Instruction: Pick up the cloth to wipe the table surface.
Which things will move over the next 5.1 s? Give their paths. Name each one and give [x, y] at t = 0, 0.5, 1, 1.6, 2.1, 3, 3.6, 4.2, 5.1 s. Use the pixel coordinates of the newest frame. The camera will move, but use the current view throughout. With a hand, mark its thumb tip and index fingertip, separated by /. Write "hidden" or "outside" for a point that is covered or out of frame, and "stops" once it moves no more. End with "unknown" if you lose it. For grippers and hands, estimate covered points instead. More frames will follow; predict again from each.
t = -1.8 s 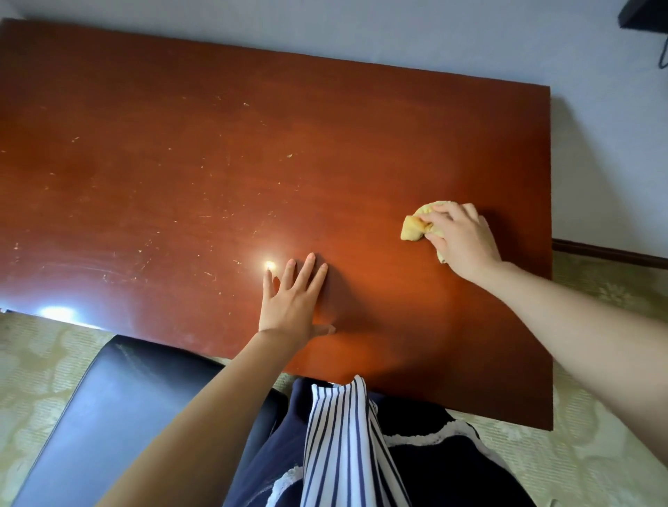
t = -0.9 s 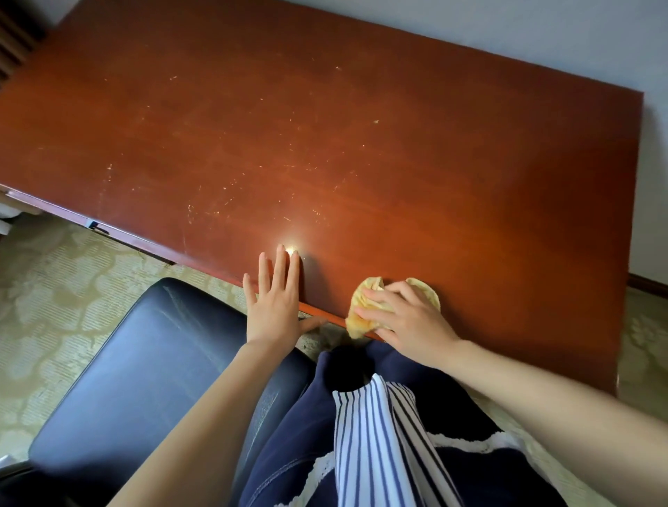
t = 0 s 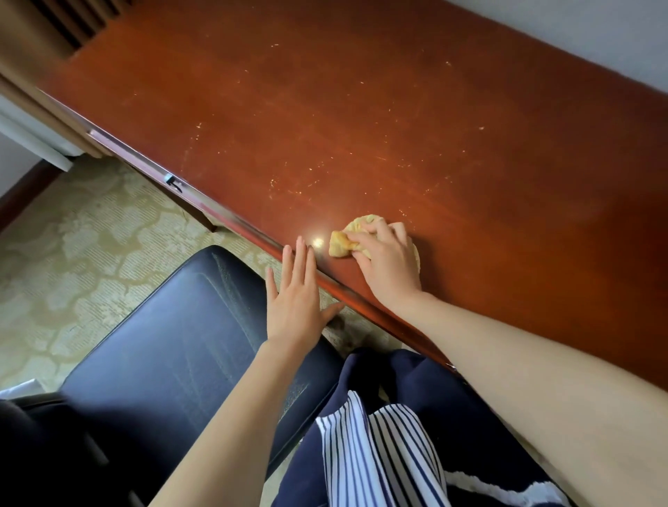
yellow cloth: [358, 234] [443, 331] [402, 207] [381, 270] [460, 228] [431, 208] [493, 132] [436, 189] [528, 99]
left hand: [343, 295]/[306, 240] [356, 295]/[314, 232] [358, 291]/[315, 230] [366, 296]/[315, 231] [408, 232]/[364, 196] [408, 213]/[365, 184] [407, 213]/[364, 184] [408, 215]/[364, 185] [454, 150]/[427, 121]
right hand: [359, 255]/[350, 237] [463, 353]/[433, 336] [409, 209]/[396, 196] [397, 301]/[373, 284] [472, 245]/[453, 226] [443, 229]/[427, 210] [503, 133]/[500, 118] [448, 212]/[429, 195] [538, 104]/[534, 89]

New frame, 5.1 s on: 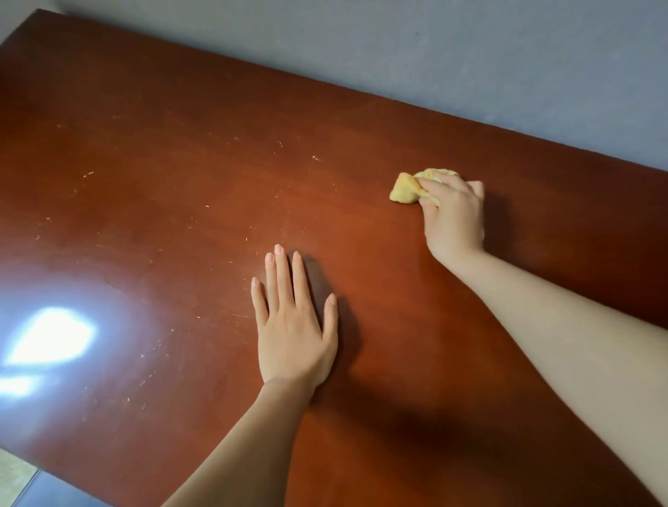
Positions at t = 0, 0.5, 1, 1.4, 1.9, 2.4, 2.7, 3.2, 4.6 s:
yellow cloth: [416, 186] [357, 265] [457, 231] [403, 132] [409, 150] [417, 170] [408, 115] [274, 170] [306, 179]
right hand: [429, 193]/[422, 173] [369, 293]/[345, 277] [470, 245]/[443, 228] [414, 139]/[406, 122] unknown

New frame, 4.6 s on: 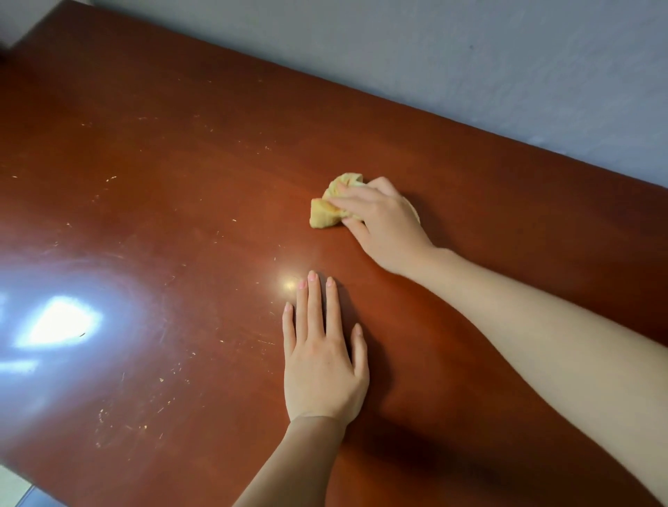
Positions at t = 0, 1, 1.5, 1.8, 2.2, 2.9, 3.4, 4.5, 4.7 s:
yellow cloth: [340, 198] [484, 149] [350, 199] [310, 279] [268, 475] [151, 420] [61, 438] [200, 306] [192, 246]
left hand: [353, 321]/[327, 274] [356, 321]/[328, 275] [354, 326]/[328, 274] [301, 365]/[293, 317] [158, 483]/[91, 491] outside outside [119, 447]/[57, 455] [118, 445]/[55, 455]
right hand: [346, 211]/[329, 190] [492, 156]/[489, 139] [354, 214]/[340, 195] [314, 299]/[292, 279] [294, 501]/[252, 494] [166, 423]/[130, 423] [71, 453]/[35, 452] [208, 302]/[186, 285] [198, 250]/[185, 235]

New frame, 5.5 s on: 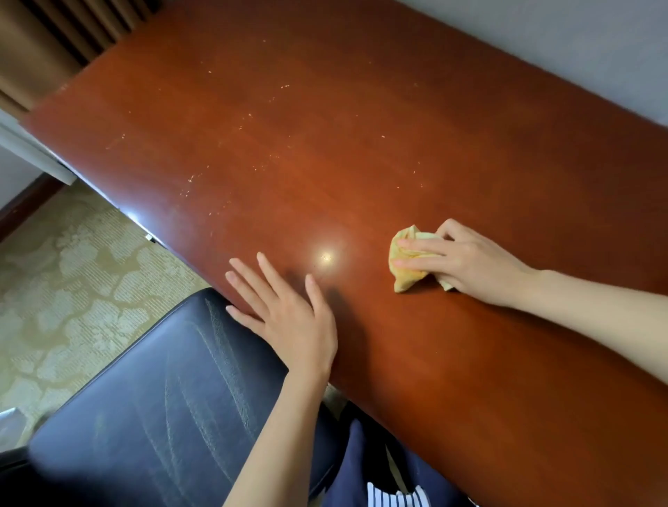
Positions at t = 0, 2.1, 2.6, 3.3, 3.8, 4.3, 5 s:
yellow cloth: [412, 255] [412, 125] [456, 108] [519, 84] [414, 56] [487, 110] [449, 32]
left hand: [307, 274]/[259, 252] [345, 203]/[322, 171] unknown
right hand: [438, 269]/[404, 259] [409, 128]/[411, 117] unknown

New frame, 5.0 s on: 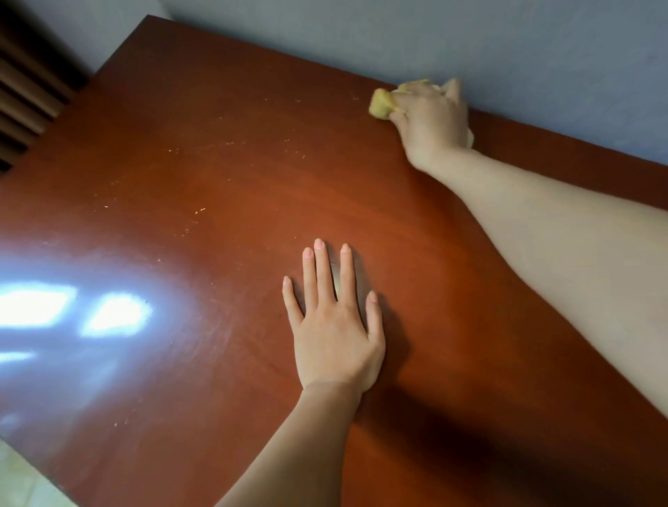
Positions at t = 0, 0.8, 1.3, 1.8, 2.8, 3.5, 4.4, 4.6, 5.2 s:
yellow cloth: [394, 100] [527, 219] [489, 140] [377, 232] outside [45, 436] [135, 462] [85, 377] [127, 496]
left hand: [367, 290]/[339, 240] [364, 292]/[338, 243] [368, 289]/[343, 240] [361, 294]/[338, 256] [100, 487]/[49, 482] outside/[57, 468] outside/[44, 472] stops
right hand: [383, 111]/[381, 100] [534, 238]/[529, 211] [493, 146]/[488, 136] [376, 243]/[366, 219] outside [48, 451]/[34, 444] [157, 456]/[117, 475] [90, 376]/[63, 374] outside

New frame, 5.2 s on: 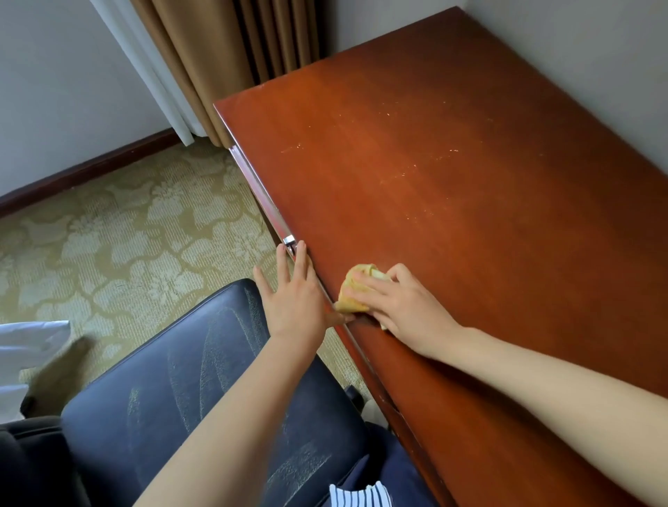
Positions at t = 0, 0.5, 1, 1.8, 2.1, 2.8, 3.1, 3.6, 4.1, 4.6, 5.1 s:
yellow cloth: [359, 286] [457, 234] [455, 165] [476, 247] [516, 173] [406, 204] [472, 231] [509, 147] [432, 225] [540, 241] [606, 132]
left hand: [353, 309]/[305, 244] [399, 290]/[356, 210] [394, 239]/[367, 201] [374, 237]/[367, 205] [379, 239]/[372, 208] [380, 237]/[369, 206] [380, 237]/[369, 205] [380, 239]/[370, 209] [383, 238]/[370, 209] [428, 216]/[431, 179] [487, 168]/[477, 136]
right hand: [371, 310]/[348, 290] [464, 248]/[445, 226] [454, 167]/[449, 151] [492, 264]/[472, 245] [523, 178]/[516, 161] [409, 225]/[399, 205] [482, 255]/[466, 229] [516, 148]/[516, 136] [431, 247]/[418, 227] [549, 264]/[535, 235] [614, 135]/[611, 134]

